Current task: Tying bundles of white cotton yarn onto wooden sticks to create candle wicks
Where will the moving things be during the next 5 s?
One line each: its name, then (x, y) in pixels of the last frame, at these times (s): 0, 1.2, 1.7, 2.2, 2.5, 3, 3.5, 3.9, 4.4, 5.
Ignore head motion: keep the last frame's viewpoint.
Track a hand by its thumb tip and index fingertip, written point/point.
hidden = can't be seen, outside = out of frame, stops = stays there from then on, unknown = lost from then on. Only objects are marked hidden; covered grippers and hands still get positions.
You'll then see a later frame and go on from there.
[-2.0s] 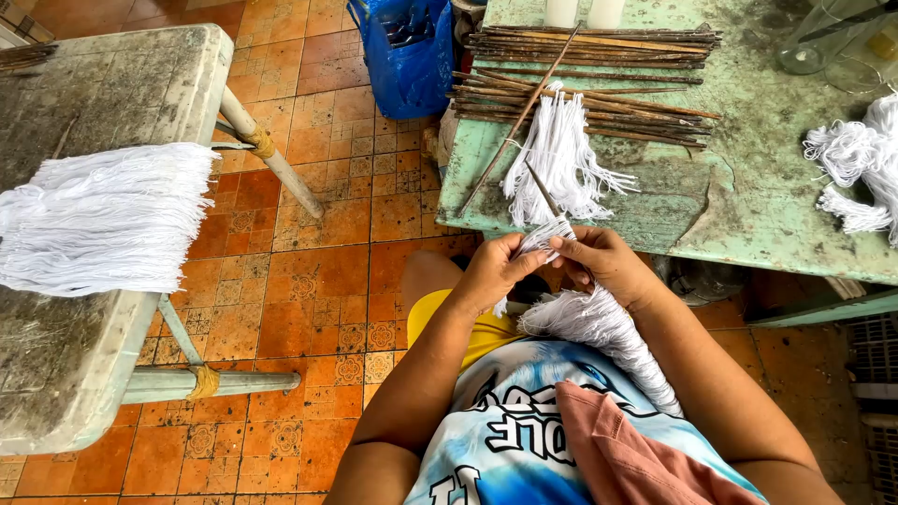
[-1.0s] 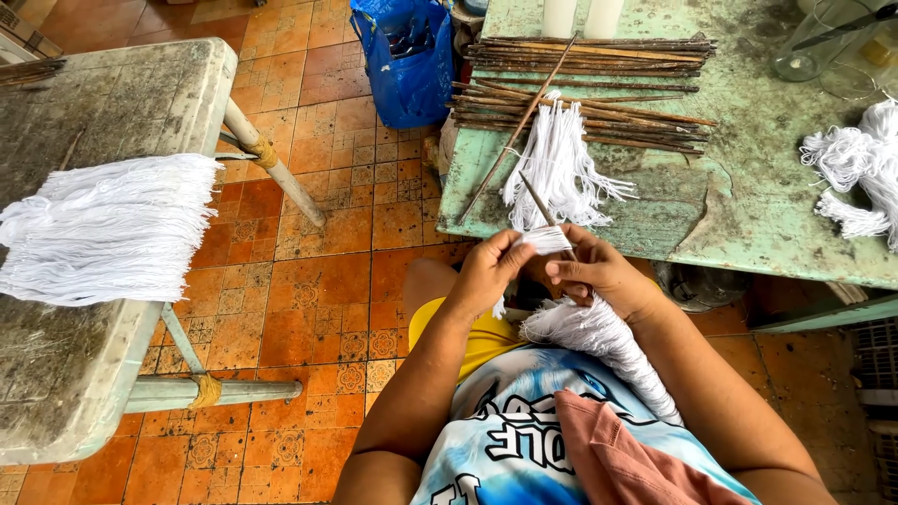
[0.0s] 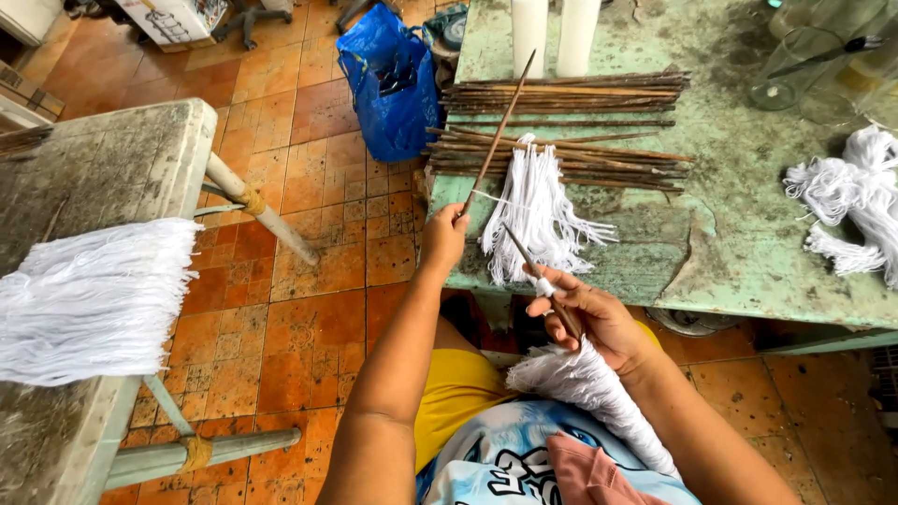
pointed wooden stick loaded with white yarn: (586, 358) (570, 375) (570, 375) (570, 374) (575, 374) (589, 367) (606, 363) (606, 357) (599, 380) (595, 387)
long thin wooden stick with a single wick: (498, 136) (480, 211) (480, 211) (480, 211) (480, 211) (480, 211) (505, 182) (507, 143) (323, 195) (333, 231)
small bunch of white yarn strands: (542, 288) (525, 315) (522, 311) (516, 302) (513, 294) (508, 290) (578, 274) (566, 276) (558, 297) (547, 309)
left hand: (467, 217)/(464, 208) (521, 318)/(522, 321) (522, 326)/(520, 330) (516, 310)/(517, 312) (506, 307)/(512, 310) (432, 313)/(444, 320) (483, 223)/(474, 220) (455, 198)/(463, 183) (264, 261)/(283, 221) (281, 299)/(281, 246)
right hand: (559, 298)/(531, 270) (536, 321)/(543, 326) (533, 337)/(540, 335) (532, 346)/(536, 322) (541, 332)/(534, 329) (571, 308)/(560, 303) (596, 301)/(575, 255) (595, 299)/(573, 245) (581, 311)/(555, 265) (576, 326)/(542, 269)

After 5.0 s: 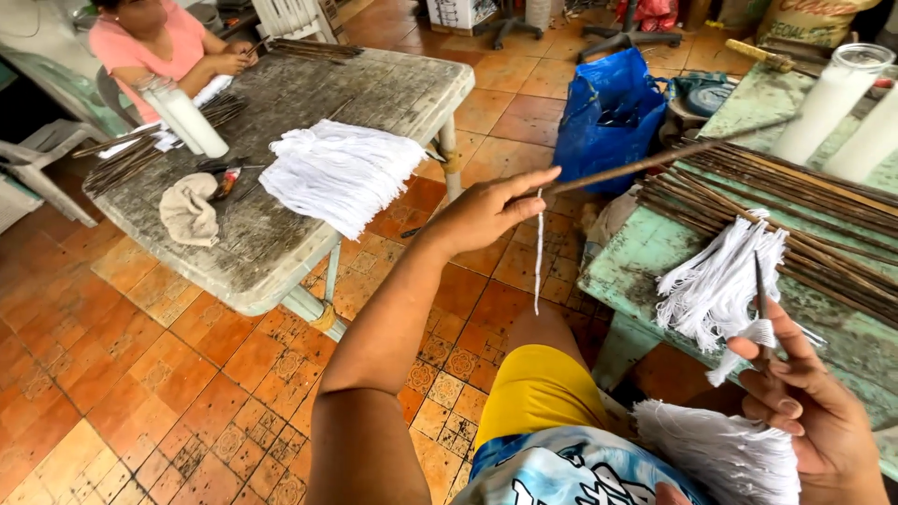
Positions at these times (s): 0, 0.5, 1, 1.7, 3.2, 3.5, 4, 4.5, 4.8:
pointed wooden stick loaded with white yarn: (765, 435) (756, 443) (752, 447) (767, 453) (808, 437) (824, 421) (792, 429) (795, 450) (784, 443)
long thin wooden stick with a single wick: (617, 171) (541, 229) (561, 234) (672, 316) (794, 209) (808, 223) (796, 236) stops
small bunch of white yarn strands: (748, 341) (726, 337) (723, 343) (759, 355) hidden hidden hidden hidden hidden
left hand: (540, 205)/(558, 169) (512, 190)/(488, 210) (541, 189)/(502, 214) (625, 296)/(640, 298) (800, 205)/(795, 219) (806, 229)/(802, 206) (757, 337)/(768, 341) (751, 424)/(751, 416) (759, 454)/(763, 426)
right hand: (776, 369)/(762, 304) (773, 361)/(713, 317) (758, 358)/(700, 325) outside/(773, 306) (814, 376)/(776, 341) (828, 362)/(790, 330) (798, 369)/(800, 361) (809, 371)/(796, 374) (793, 366)/(780, 366)

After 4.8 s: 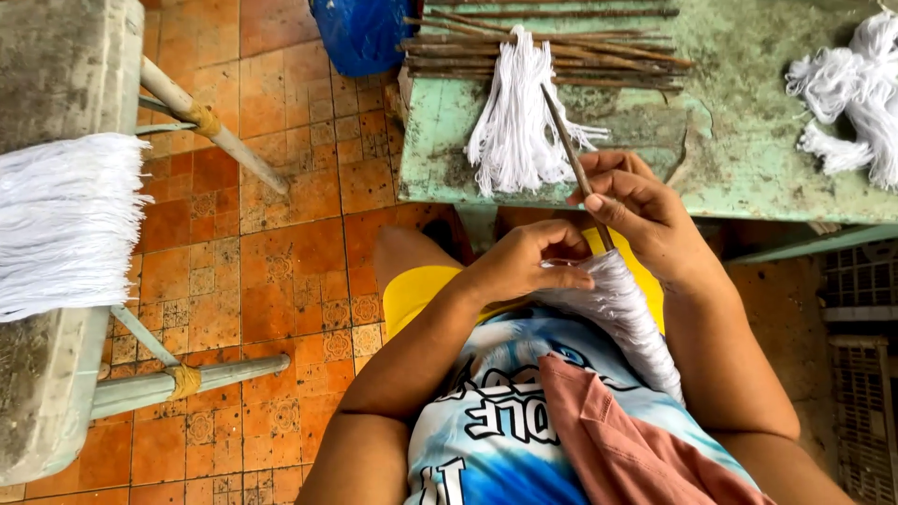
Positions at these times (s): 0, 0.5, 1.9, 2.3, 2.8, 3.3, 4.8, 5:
pointed wooden stick loaded with white yarn: (609, 269) (595, 275) stops
left hand: (597, 287)/(591, 257) (581, 266)/(586, 252) (528, 218)/(534, 226) (538, 228)/(540, 235) (536, 227)/(536, 231) (522, 221)/(541, 236) (532, 226)/(540, 231) (532, 225)/(540, 228)
right hand: (587, 200)/(580, 203) (589, 209)/(566, 213) (556, 229)/(554, 228) (558, 223)/(557, 231) (550, 245)/(554, 241) (559, 225)/(560, 237) (558, 240)/(563, 241) (555, 240)/(560, 239)

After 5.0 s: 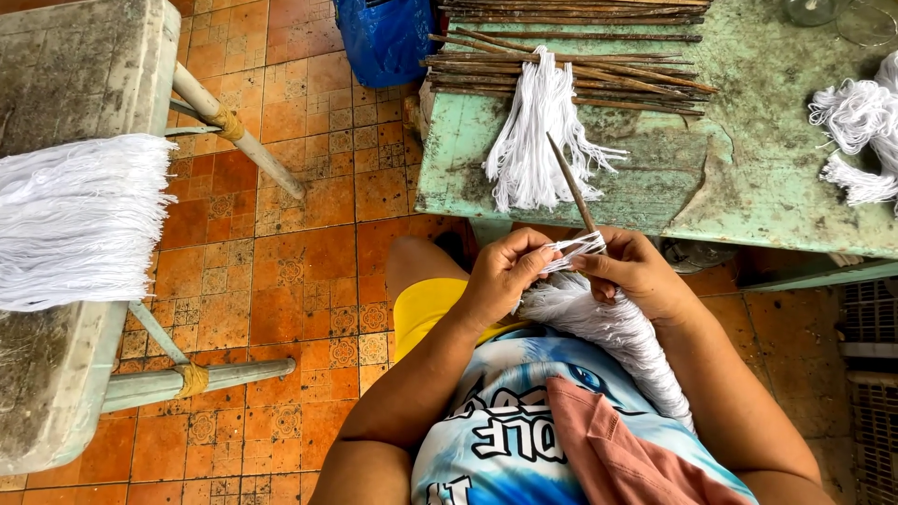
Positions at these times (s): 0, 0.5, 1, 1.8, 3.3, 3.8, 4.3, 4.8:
pointed wooden stick loaded with white yarn: (606, 300) (606, 300) (608, 300) (610, 303) (611, 306) (598, 309) (582, 312) (592, 310)
left hand: (550, 246)/(558, 249) (552, 246)/(557, 251) (555, 242)/(556, 252) (563, 257)/(563, 259) (557, 250)/(558, 260) (554, 263)/(557, 253) (542, 239)/(552, 248) (568, 302)/(568, 285)
right hand: (573, 262)/(578, 262) (574, 263)/(575, 259) (576, 266)/(583, 261) (578, 267)/(585, 265) (580, 247)/(576, 263) (575, 276)/(577, 276) (581, 316)/(588, 297) (575, 304)/(578, 297)

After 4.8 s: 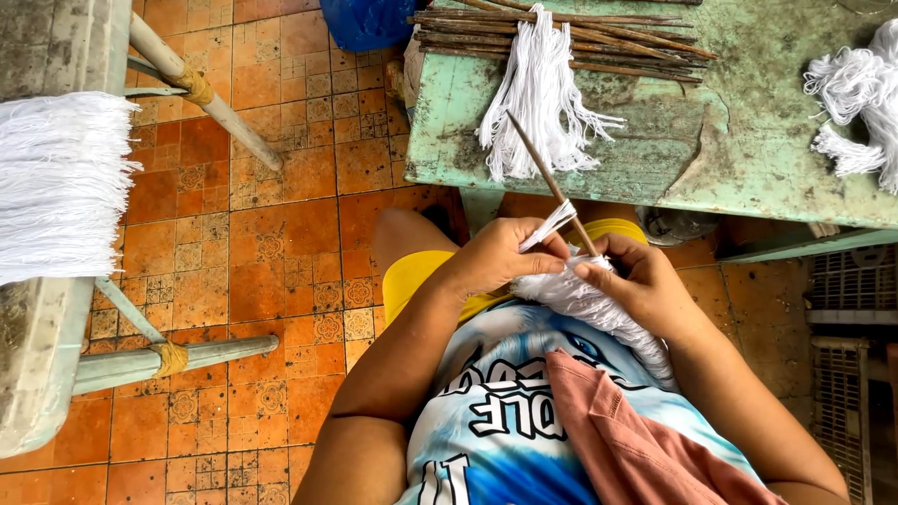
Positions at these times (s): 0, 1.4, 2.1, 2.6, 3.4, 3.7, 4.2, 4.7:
left hand: (569, 270)/(569, 252) (575, 251)/(569, 244) (569, 247)/(568, 243) (571, 243)/(569, 231) (576, 243)/(565, 241) (554, 225)/(561, 226) (575, 246)/(569, 242) (584, 256)/(582, 245)
right hand: (575, 272)/(577, 265) (576, 262)/(579, 254) (584, 266)/(581, 248) (581, 260)/(582, 260) (575, 254)/(578, 256) (587, 249)/(589, 254) stops

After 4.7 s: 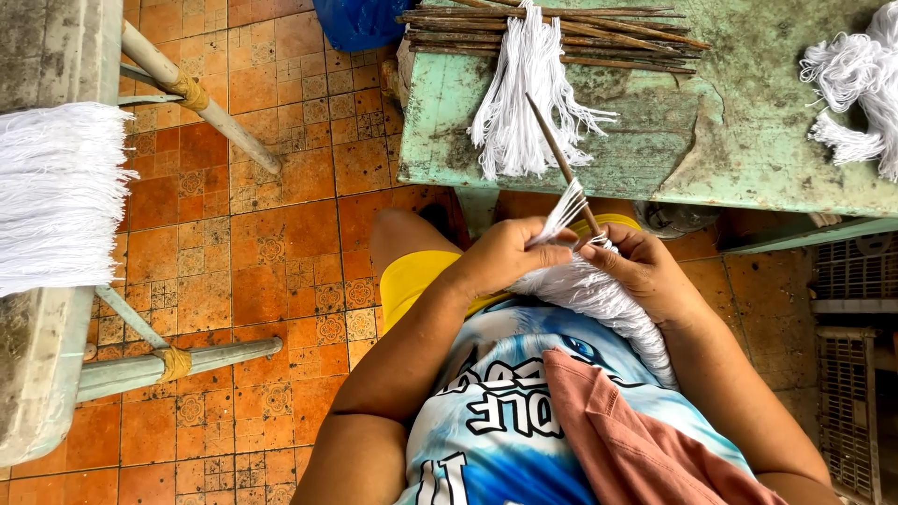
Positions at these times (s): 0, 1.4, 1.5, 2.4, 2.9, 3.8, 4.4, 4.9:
left hand: (576, 253)/(574, 242) (575, 266)/(564, 254) (576, 256)/(567, 249) (558, 246)/(555, 238) (547, 222)/(551, 230) (524, 202)/(529, 213) (549, 235)/(541, 242) (546, 219)/(540, 219)

